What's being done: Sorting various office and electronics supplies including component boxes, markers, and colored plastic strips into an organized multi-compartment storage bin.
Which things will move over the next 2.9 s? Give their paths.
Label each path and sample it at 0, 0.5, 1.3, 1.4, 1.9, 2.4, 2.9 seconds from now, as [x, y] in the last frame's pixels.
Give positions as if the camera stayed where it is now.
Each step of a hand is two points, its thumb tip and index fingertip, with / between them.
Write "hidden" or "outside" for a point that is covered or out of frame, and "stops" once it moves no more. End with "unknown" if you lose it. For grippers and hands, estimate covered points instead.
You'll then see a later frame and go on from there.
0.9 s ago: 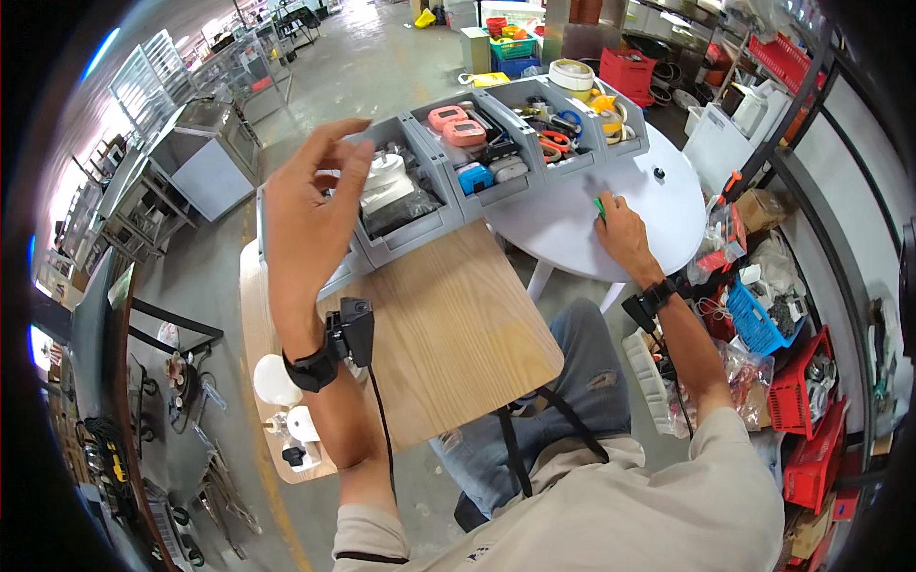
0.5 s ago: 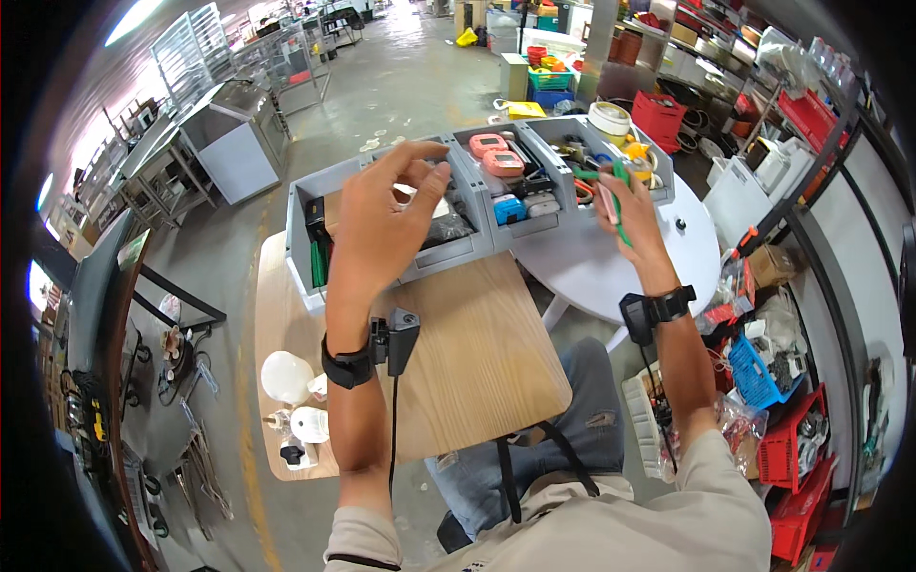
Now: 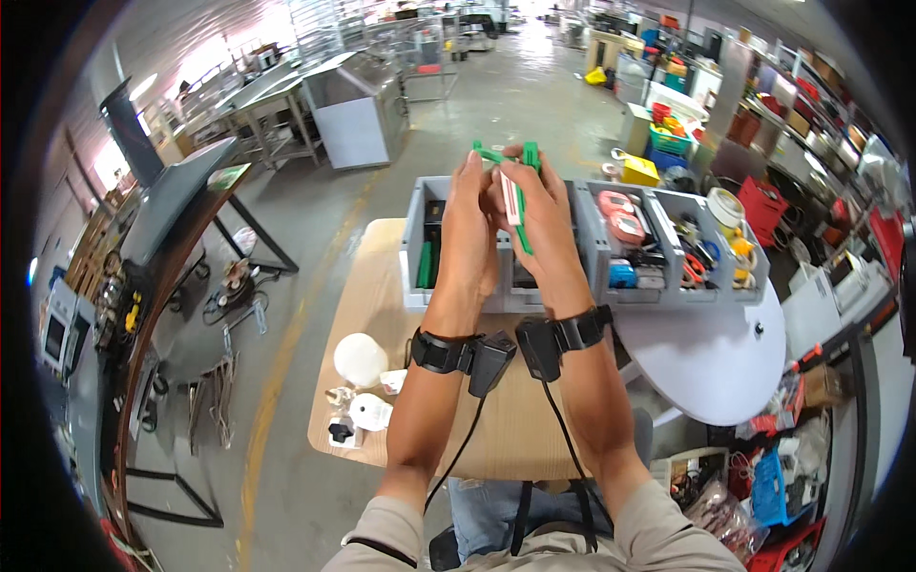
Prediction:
bunch of green plastic strips: [527, 179] [542, 184] [546, 181] [543, 180] [544, 182] [558, 192] [558, 192]
green plastic strip: [490, 154] [472, 170] [494, 197] [492, 201] [504, 200] [506, 195] [512, 201]
pink plastic strip: [510, 197] [527, 201] [529, 195] [526, 197] [526, 195] [531, 194] [536, 194]
left hand: [475, 158]/[498, 155] [466, 163]/[486, 162] [526, 218]/[517, 212] [527, 221]/[517, 214] [537, 219]/[534, 198] stops
right hand: [510, 163]/[506, 156] [517, 163]/[514, 166] [529, 153]/[530, 179] [528, 154]/[527, 177] [531, 156]/[529, 169] [561, 153]/[558, 167] [556, 155]/[553, 168]

